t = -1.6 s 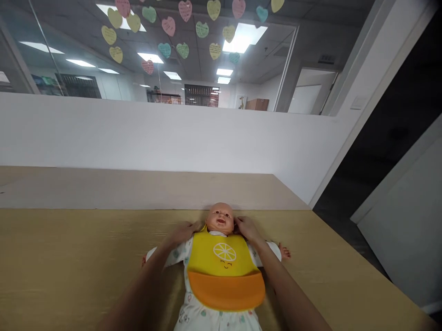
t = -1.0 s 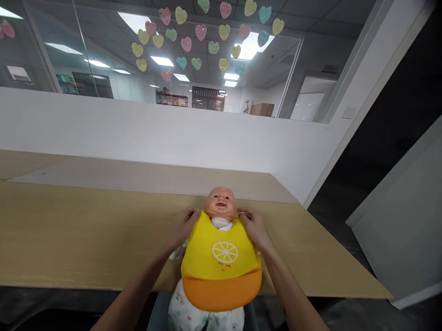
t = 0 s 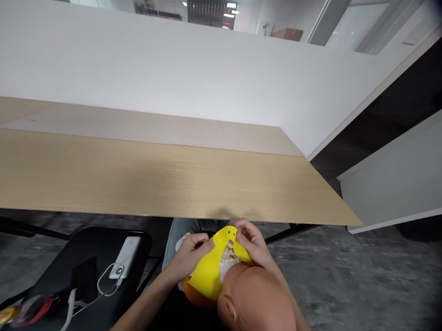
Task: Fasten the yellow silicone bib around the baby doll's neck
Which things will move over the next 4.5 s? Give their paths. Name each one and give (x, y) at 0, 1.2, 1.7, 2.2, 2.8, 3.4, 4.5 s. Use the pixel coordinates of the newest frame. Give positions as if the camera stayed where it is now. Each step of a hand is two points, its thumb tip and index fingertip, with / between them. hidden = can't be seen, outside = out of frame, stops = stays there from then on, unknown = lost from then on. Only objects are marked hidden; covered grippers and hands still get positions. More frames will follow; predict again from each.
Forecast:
yellow silicone bib with orange pocket: (209, 269) (207, 273) (207, 274) (208, 273) (207, 272) (208, 272) (200, 281)
left hand: (215, 242)/(201, 253) (219, 241)/(204, 251) (220, 242)/(203, 251) (218, 241)/(204, 251) (218, 241)/(204, 251) (216, 240)/(205, 250) (200, 284)/(211, 249)
right hand: (235, 232)/(234, 231) (220, 251)/(217, 235) (223, 236)/(222, 239) (230, 230)/(228, 232) (231, 229)/(231, 232) (233, 228)/(232, 231) (238, 222)/(236, 225)

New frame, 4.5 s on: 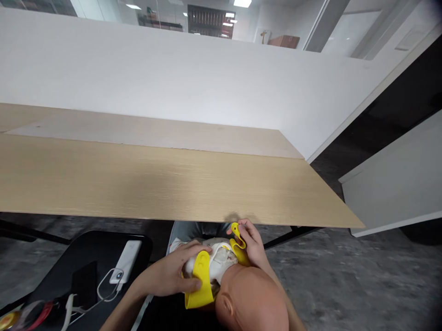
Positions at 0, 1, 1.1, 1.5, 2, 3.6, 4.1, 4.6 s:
baby doll in white pajamas: (231, 280) (224, 275) (223, 273) (231, 268) (236, 225) (221, 181) (224, 167) (224, 167)
yellow silicone bib with orange pocket: (201, 285) (196, 279) (196, 277) (199, 274) (234, 248) (230, 190) (227, 183) (226, 186)
left hand: (201, 287)/(212, 252) (197, 266)/(202, 242) (198, 262)/(202, 242) (202, 250)/(205, 238) (207, 199)/(208, 204) (206, 165)/(204, 170) (204, 151)/(202, 164) (203, 148)/(202, 156)
right hand: (238, 224)/(237, 227) (243, 267)/(238, 248) (245, 259)/(240, 247) unknown

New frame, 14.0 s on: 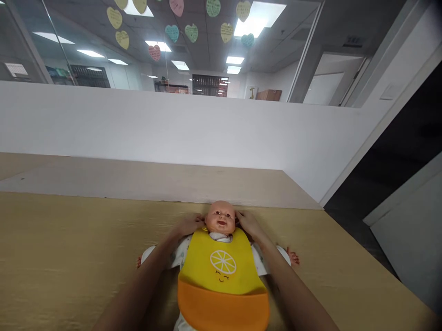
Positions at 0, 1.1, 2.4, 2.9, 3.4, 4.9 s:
right hand: (234, 211)/(233, 221) outside outside unknown

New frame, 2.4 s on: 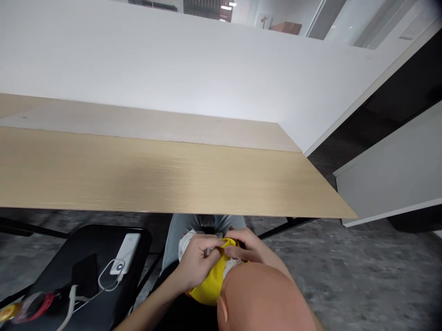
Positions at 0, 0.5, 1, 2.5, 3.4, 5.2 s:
baby doll in white pajamas: (238, 283) (238, 283) (238, 283) (233, 278) (224, 256) (220, 171)
yellow silicone bib with orange pocket: (209, 280) (208, 280) (208, 281) (196, 279) (196, 266) (225, 178)
left hand: (218, 250)/(226, 262) (215, 250)/(221, 259) (215, 250)/(215, 259) (204, 253)/(203, 253) (199, 247)/(197, 248) unknown

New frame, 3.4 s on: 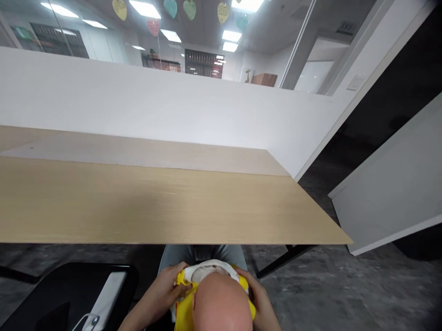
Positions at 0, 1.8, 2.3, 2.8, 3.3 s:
baby doll in white pajamas: (218, 294) (214, 197) (215, 188) stops
yellow silicone bib with orange pocket: (186, 308) (219, 203) (219, 194) (219, 193) (216, 194)
right hand: (235, 298)/(233, 272) (232, 187)/(229, 184) (236, 166)/(232, 174) (240, 188)/(240, 188) (238, 195)/(238, 195)

